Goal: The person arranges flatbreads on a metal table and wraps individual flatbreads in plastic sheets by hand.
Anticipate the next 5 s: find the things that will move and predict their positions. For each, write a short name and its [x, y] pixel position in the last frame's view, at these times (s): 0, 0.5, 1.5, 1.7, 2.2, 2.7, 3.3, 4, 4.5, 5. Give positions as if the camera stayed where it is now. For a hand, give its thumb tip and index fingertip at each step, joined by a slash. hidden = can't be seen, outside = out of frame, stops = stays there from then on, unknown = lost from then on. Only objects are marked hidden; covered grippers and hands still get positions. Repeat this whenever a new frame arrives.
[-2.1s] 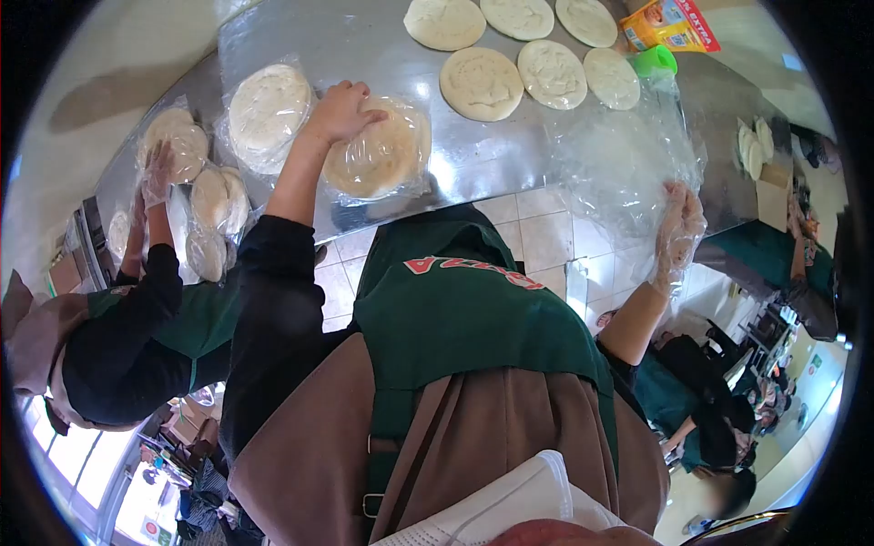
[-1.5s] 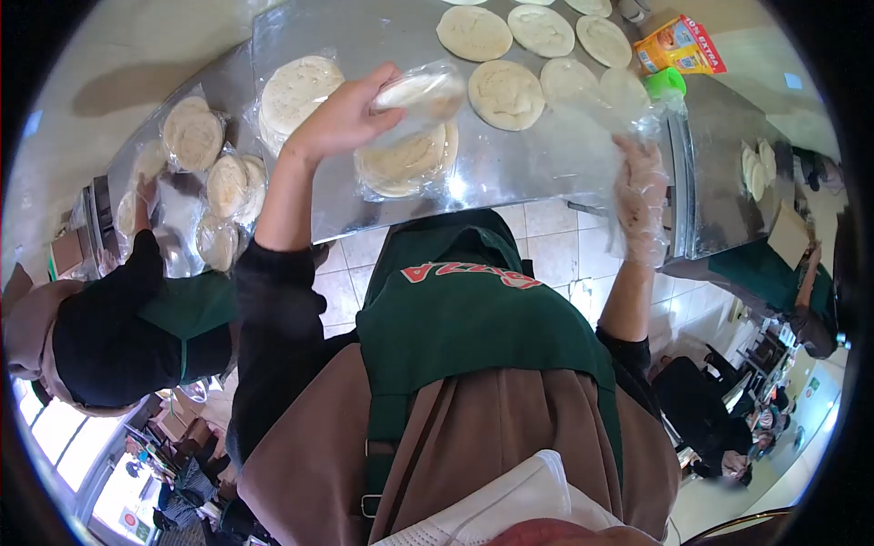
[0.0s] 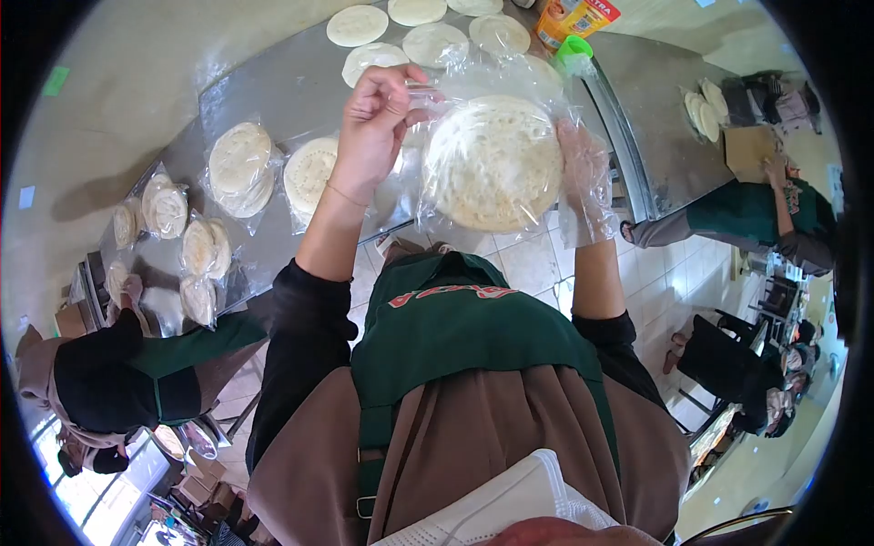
bunch of clear plastic sheets: [512, 96] [540, 100] [274, 176] [328, 143] [494, 130] [523, 134] [484, 99] [329, 115] [304, 155] [258, 204]
round flatbread with browned patch: [492, 162] [503, 145] [378, 153] [389, 166] [338, 118] [300, 61] stops
round pale flatbread: hidden hidden hidden hidden hidden [327, 177] [301, 141] [329, 141] [326, 200] [312, 235]
left hand: [417, 93]/[415, 90] [450, 104]/[446, 106] [287, 219]/[289, 201] [315, 223]/[307, 200] [299, 145]/[283, 136] [319, 136]/[302, 124] [291, 143]/[275, 133] [314, 146]/[320, 138] [264, 216]/[272, 216] [226, 247]/[233, 251]
right hand: [561, 121]/[543, 125] [562, 146]/[559, 130] [355, 145]/[348, 140] [373, 136]/[369, 134] [556, 108]/[548, 115] [573, 122]/[565, 131] [536, 103]/[524, 81] [361, 191]/[350, 162] [347, 153]/[344, 153] [315, 185]/[315, 184]

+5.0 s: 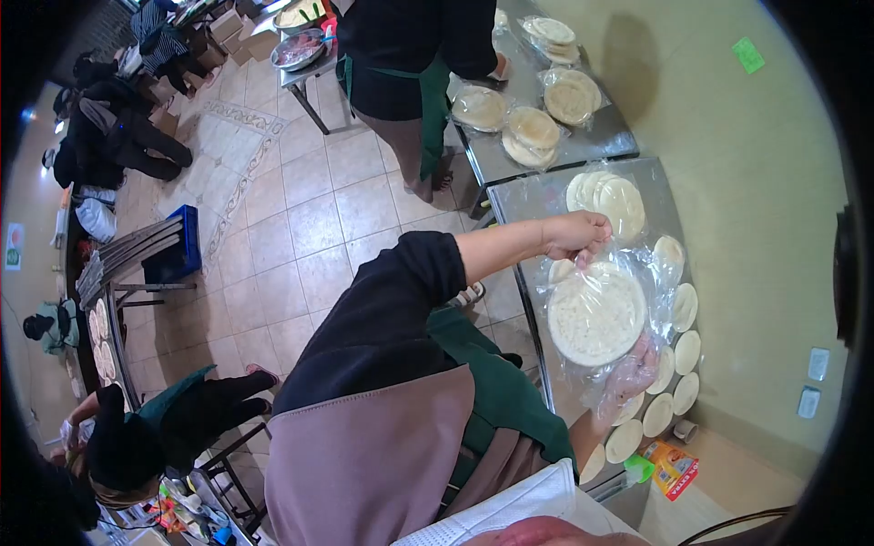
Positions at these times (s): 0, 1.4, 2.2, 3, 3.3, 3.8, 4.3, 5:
bunch of clear plastic sheets: [635, 280] [677, 334] [646, 405] [652, 424] [649, 412] [660, 407] [652, 397] [659, 390]
round pale flatbread: [595, 314] [630, 346] [668, 257] [665, 203] [665, 203] [668, 212] stops
round pale flatbread: [619, 206] [619, 206] [619, 206] [619, 206] [619, 206] [619, 206] [615, 212] [689, 243]
left hand: [610, 235]/[607, 243] [639, 283]/[635, 283] [677, 253]/[684, 240] [660, 275]/[674, 278] [670, 278]/[687, 274] [666, 217]/[656, 191] [642, 210]/[641, 191] [686, 232]/[691, 225]
right hand: [644, 339]/[639, 333] [664, 391]/[660, 386] [657, 440]/[652, 437] [652, 457]/[643, 456] [647, 446]/[640, 445] [657, 439]/[650, 436] [662, 431]/[655, 429] [661, 426]/[667, 412]

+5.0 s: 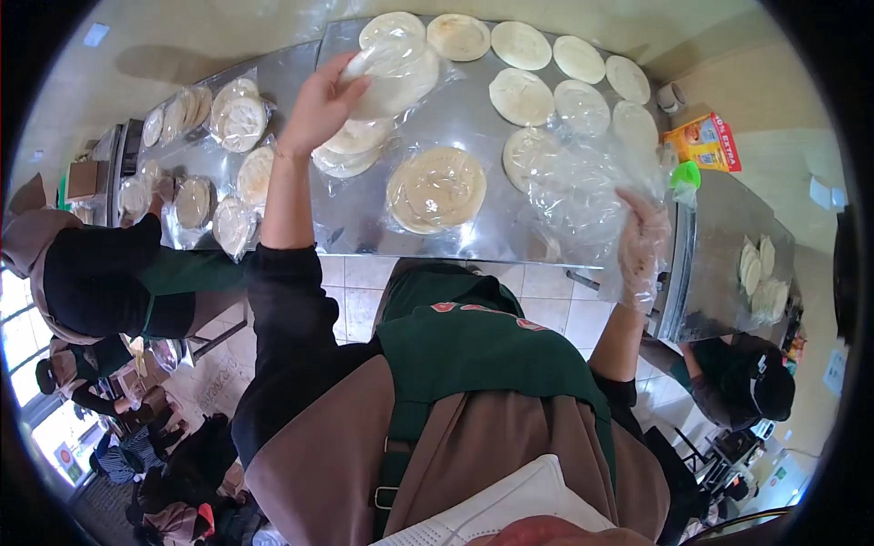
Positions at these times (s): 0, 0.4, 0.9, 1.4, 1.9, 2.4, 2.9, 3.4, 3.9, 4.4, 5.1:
bunch of clear plastic sheets: [590, 184] [591, 263] [580, 191] [628, 193] [645, 192] [677, 233] [685, 238] [686, 260] [674, 212] [651, 169] [654, 152]
round pale flatbread: [391, 78] [569, 212] [562, 290] [588, 263] [605, 264] [623, 257] [630, 281] [634, 297] [616, 256] [614, 219] [617, 206]
left hand: [374, 79]/[371, 62] [503, 184]/[544, 212] [557, 269]/[575, 279] [565, 214]/[566, 204] [605, 191]/[605, 191] [598, 209]/[588, 207] [614, 209]/[600, 221] [604, 267]/[611, 255] [599, 238]/[606, 225] [609, 195]/[615, 173] [599, 192]/[602, 174]
right hand: [637, 206]/[625, 189] [633, 182]/[599, 174] [607, 246]/[590, 239] [655, 255]/[633, 249] [660, 260]/[642, 247] [677, 295]/[666, 278] [688, 309]/[672, 299] [687, 320]/[679, 310] [675, 262]/[665, 254] [667, 211]/[660, 208] [678, 184]/[671, 184]

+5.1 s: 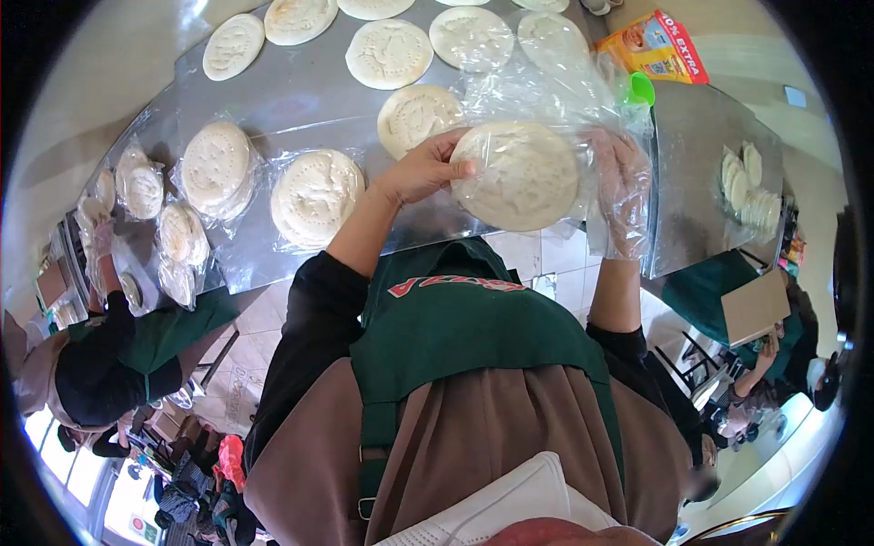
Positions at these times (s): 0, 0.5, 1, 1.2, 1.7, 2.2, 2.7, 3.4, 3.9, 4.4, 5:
bunch of clear plastic sheets: [553, 93] [684, 183] [708, 261] [716, 265] [722, 237] [728, 220] [728, 207] [730, 196] [729, 206] [731, 190] [730, 186]
round pale flatbread: [515, 175] [471, 153] [520, 191] [524, 191] stops
left hand: [475, 171]/[487, 135] [456, 179]/[473, 146] [506, 239]/[537, 212] [516, 240]/[546, 211] [563, 180]/[573, 130] [563, 138]/[572, 99] [566, 71]/[546, 29] [570, 60]/[548, 17] [550, 16]/outside outside outside
right hand: [598, 136]/[589, 134] [727, 229]/[714, 219] [734, 329]/[728, 318] [739, 330]/[734, 321] [755, 300]/[750, 292] [760, 279]/[755, 272] [756, 268]/[753, 261] [760, 253]/[752, 248] [760, 266]/[750, 256] [764, 246]/[756, 243] [762, 241]/[755, 237]

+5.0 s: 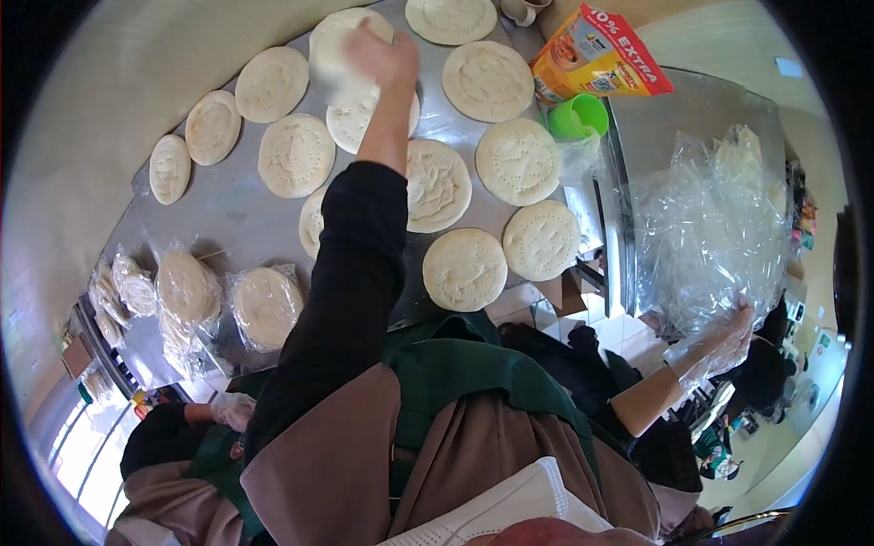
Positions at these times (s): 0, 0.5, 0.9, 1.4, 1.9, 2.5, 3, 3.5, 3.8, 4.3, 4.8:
bunch of clear plastic sheets: [710, 232] [707, 220] [707, 224] [710, 220] [707, 241] [695, 268] [693, 276] [703, 260] [697, 269] [695, 261] [681, 249]
round pale flatbread: [272, 83] [272, 83] [272, 83] [272, 83] [272, 83] [272, 83] [272, 83] [272, 83] [273, 82] [289, 72] [289, 72]
round pale flatbread: [351, 41] [367, 33] stops
round pale flatbread: [296, 154] [296, 154] [296, 154] [296, 154] [296, 154] [296, 154] [296, 154] [317, 141] stops
round pale flatbread: [366, 117] [366, 117] [380, 113] [401, 103] stops
round pale flatbread: [311, 222] [311, 222] [311, 222] [311, 222] [311, 222] [335, 235] [352, 223] stops
left hand: [400, 34]/[362, 27] [385, 55]/[335, 51] [373, 111]/[331, 83] [391, 97]/[357, 73] [412, 195]/[391, 174] [376, 256]/[360, 246] [321, 228]/[304, 215] [287, 160]/[272, 159] [254, 110]/[243, 119] [237, 126]/[212, 148] [226, 140]/[226, 146]
right hand: [750, 307]/[743, 296] [750, 302]/[745, 289] [750, 306]/[741, 294] [751, 310]/[743, 296] [740, 322]/[731, 307] [727, 364]/[721, 340] [721, 383]/[732, 356] [731, 357]/[734, 338] [730, 365]/[733, 341] [733, 351]/[733, 327] [727, 350]/[722, 321]

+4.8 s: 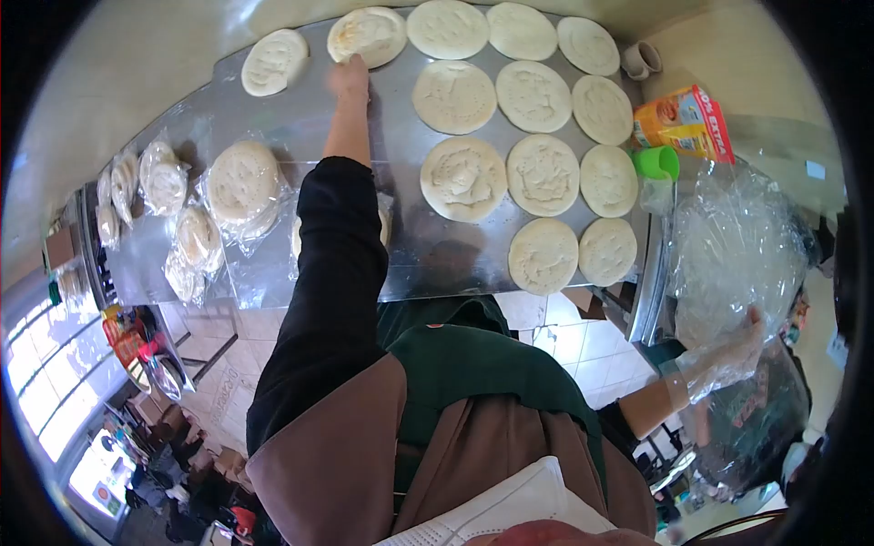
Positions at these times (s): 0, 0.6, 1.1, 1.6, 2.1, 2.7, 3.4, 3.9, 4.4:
bunch of clear plastic sheets: [735, 257] [706, 248] [626, 257] [605, 345] [640, 352] [468, 360] [492, 329] [409, 361] [423, 369]
round pale flatbread: [275, 61] [291, 54] stops
round pale flatbread: [329, 232] [329, 232] [329, 232] [329, 232] [329, 232] [329, 232] [347, 238] [358, 280] [361, 305]
left hand: [359, 57]/[349, 66] [288, 69]/[256, 77] [467, 311]/[488, 290] [540, 434]/[571, 436] [454, 377]/[430, 367] [458, 391]/[452, 346] [325, 247]/[294, 222] [342, 342]/[355, 354] [352, 384]/[374, 403]
right hand: [761, 323]/[754, 310] [744, 320]/[743, 301] [634, 283]/[643, 266] [590, 349]/[591, 335] [645, 356]/[647, 356] [504, 378]/[515, 367] [521, 354]/[514, 333] [440, 379]/[452, 340] [456, 398]/[465, 344]

